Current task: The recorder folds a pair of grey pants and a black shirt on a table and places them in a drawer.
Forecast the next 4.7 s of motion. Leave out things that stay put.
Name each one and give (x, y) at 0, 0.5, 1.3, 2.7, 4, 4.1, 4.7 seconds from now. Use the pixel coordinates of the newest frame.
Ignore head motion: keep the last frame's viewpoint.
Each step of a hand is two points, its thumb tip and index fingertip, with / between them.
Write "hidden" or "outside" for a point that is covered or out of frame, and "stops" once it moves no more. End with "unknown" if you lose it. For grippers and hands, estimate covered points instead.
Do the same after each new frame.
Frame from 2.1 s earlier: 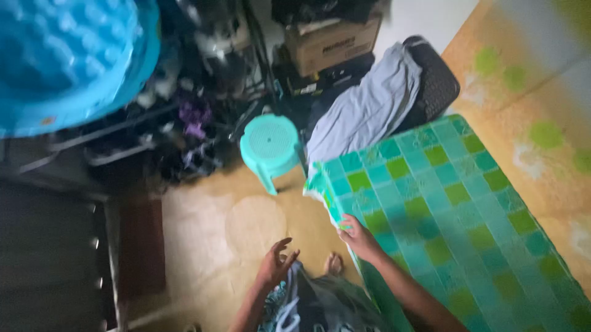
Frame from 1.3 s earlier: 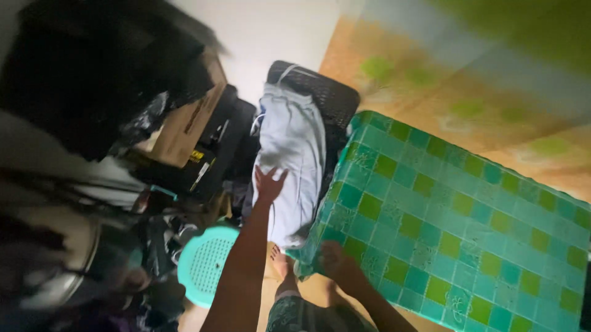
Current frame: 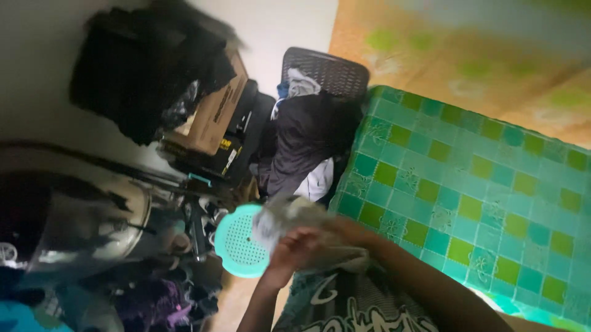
light grey pants: (300, 231) (458, 192) (505, 254) (483, 256) (475, 212) (463, 219) (466, 234)
left hand: (312, 248)/(316, 238) (396, 189)/(398, 185) (524, 285)/(505, 257) (408, 233)/(407, 211) (372, 180)/(364, 158) (347, 211)/(327, 194) (314, 220)/(312, 218)
right hand: (326, 234)/(319, 228) (524, 208)/(508, 197) outside outside outside (582, 302)/outside outside

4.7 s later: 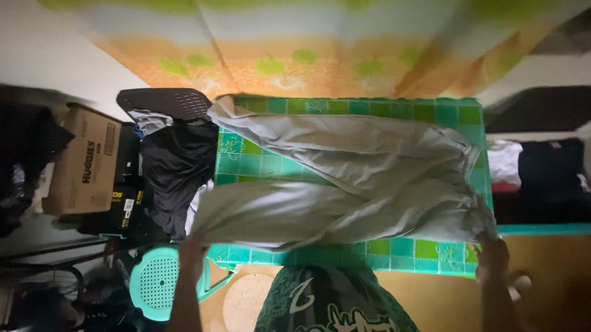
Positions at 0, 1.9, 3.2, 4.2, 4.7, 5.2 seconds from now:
light grey pants: (356, 184) (369, 213) (356, 197) (366, 199) (350, 149) (356, 154)
left hand: (199, 233)/(203, 230) (214, 188)/(206, 182) (211, 246)/(211, 243) (185, 226)/(187, 214) (232, 150)/(222, 143) (226, 148)/(216, 150)
right hand: (473, 239)/(478, 239) (518, 183)/(521, 187) (471, 261)/(464, 260) (532, 238)/(534, 229) (490, 167)/(490, 168) (460, 204)/(462, 207)

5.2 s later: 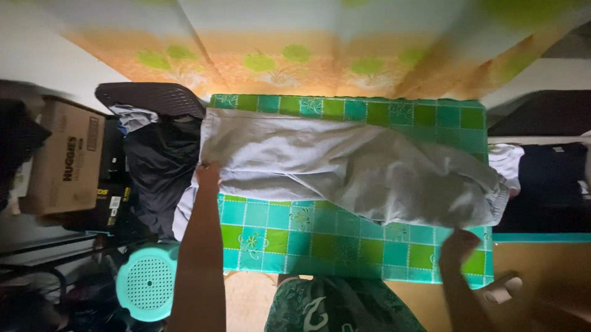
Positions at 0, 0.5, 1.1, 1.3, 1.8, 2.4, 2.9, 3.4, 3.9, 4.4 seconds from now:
light grey pants: (351, 168) (344, 177) (351, 175) (357, 175) (351, 172) (336, 180) (326, 207) (348, 204) (381, 195) (374, 192)
left hand: (217, 163)/(205, 163) (184, 133)/(179, 137) (199, 178)/(192, 172) (210, 167)/(204, 162) (214, 141)/(210, 141) (201, 166)/(199, 164) (204, 210)/(184, 211) (434, 201)/(434, 182) (514, 186)/(515, 177) (498, 169)/(494, 166)
right hand: (454, 229)/(456, 232) (338, 218)/(334, 202) (348, 229)/(344, 218) (349, 229)/(348, 215) (349, 231)/(351, 218) (391, 234)/(396, 218) (492, 216)/(497, 214) (493, 182)/(497, 178) (515, 185)/(523, 185) (513, 213)/(515, 218)

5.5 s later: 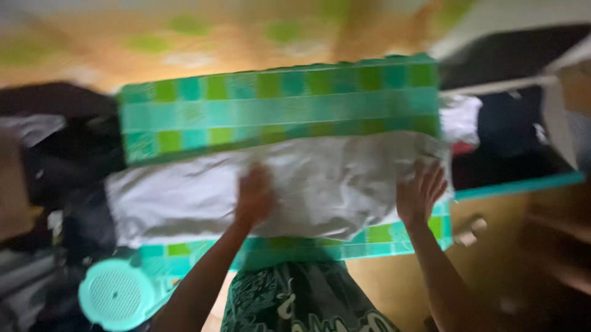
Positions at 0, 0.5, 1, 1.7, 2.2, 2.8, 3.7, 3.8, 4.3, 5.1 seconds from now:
light grey pants: (286, 187) (286, 187) (271, 192) (304, 178) (327, 162) (327, 174) (325, 172) (324, 173) (318, 176) (317, 179)
left hand: (277, 197)/(269, 172) (132, 208)/(97, 207) (124, 226)/(131, 213) (197, 211)/(183, 174) (302, 192)/(294, 175) (225, 191)/(204, 178) (228, 229)/(209, 212) (226, 229)/(210, 213) (218, 234)/(223, 231) (219, 240)/(213, 234)
right hand: (397, 183)/(420, 162) (255, 242)/(258, 220) (150, 219)/(161, 192) (225, 180)/(210, 172) (319, 168)/(314, 163) (298, 193)/(305, 191) (291, 196)/(301, 175) (289, 197)/(298, 176) (205, 180)/(211, 166) (209, 180)/(212, 170)

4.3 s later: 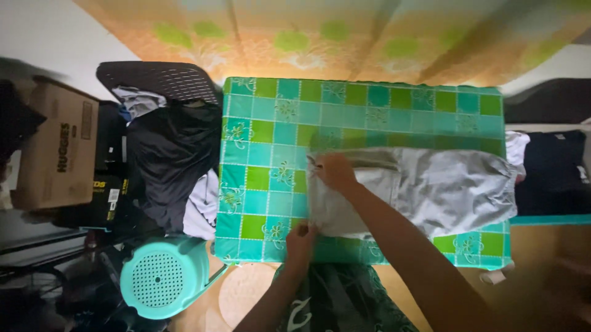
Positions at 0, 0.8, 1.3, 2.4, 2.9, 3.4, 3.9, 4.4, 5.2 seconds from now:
light grey pants: (411, 189) (408, 192) (397, 191) (420, 185) (420, 185) (422, 185) (496, 183) (491, 194) (486, 224)
left hand: (314, 227)/(314, 225) (309, 233)/(301, 227) (312, 198)/(302, 186) (471, 201)/(463, 179) (428, 188)/(407, 158) (386, 187)/(367, 177) (536, 208)/(522, 171) (552, 260)/(561, 234) (436, 261)/(464, 248)
right hand: (314, 174)/(319, 162) (316, 175)/(321, 166) (371, 212)/(381, 194) (504, 208)/(506, 200) (445, 193)/(452, 169) (463, 193)/(478, 174) (503, 183)/(489, 173) (492, 218)/(484, 210) (539, 259)/(533, 247)

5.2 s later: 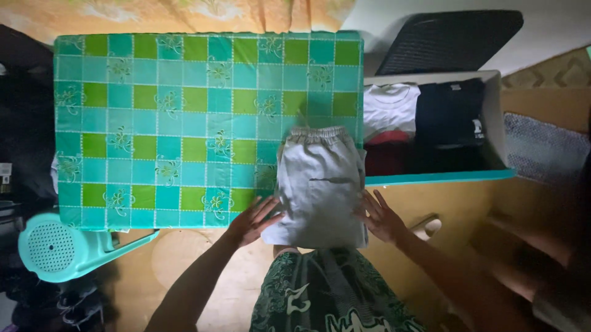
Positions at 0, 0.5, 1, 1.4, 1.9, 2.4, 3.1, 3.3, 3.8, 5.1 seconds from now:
light grey pants: (319, 189) (324, 164) (323, 164) (319, 161) (319, 161) (333, 182) (457, 164) (446, 139) (421, 133) (430, 120)
left hand: (264, 228)/(284, 215) (276, 182)/(281, 182) (280, 158)/(278, 158) (320, 175)/(321, 153) (287, 158)/(272, 142) (299, 182)/(279, 174) (398, 166)/(388, 182) (390, 152)/(383, 167) (375, 159)/(363, 148) (410, 159)/(399, 131)
right hand: (365, 220)/(352, 210) (369, 191)/(365, 181) (369, 166)/(365, 168) (341, 178)/(352, 159) (325, 173)/(343, 151) (352, 179)/(368, 171) (456, 166)/(450, 178) (447, 147)/(442, 159) (426, 155)/(424, 150) (421, 159)/(408, 140)

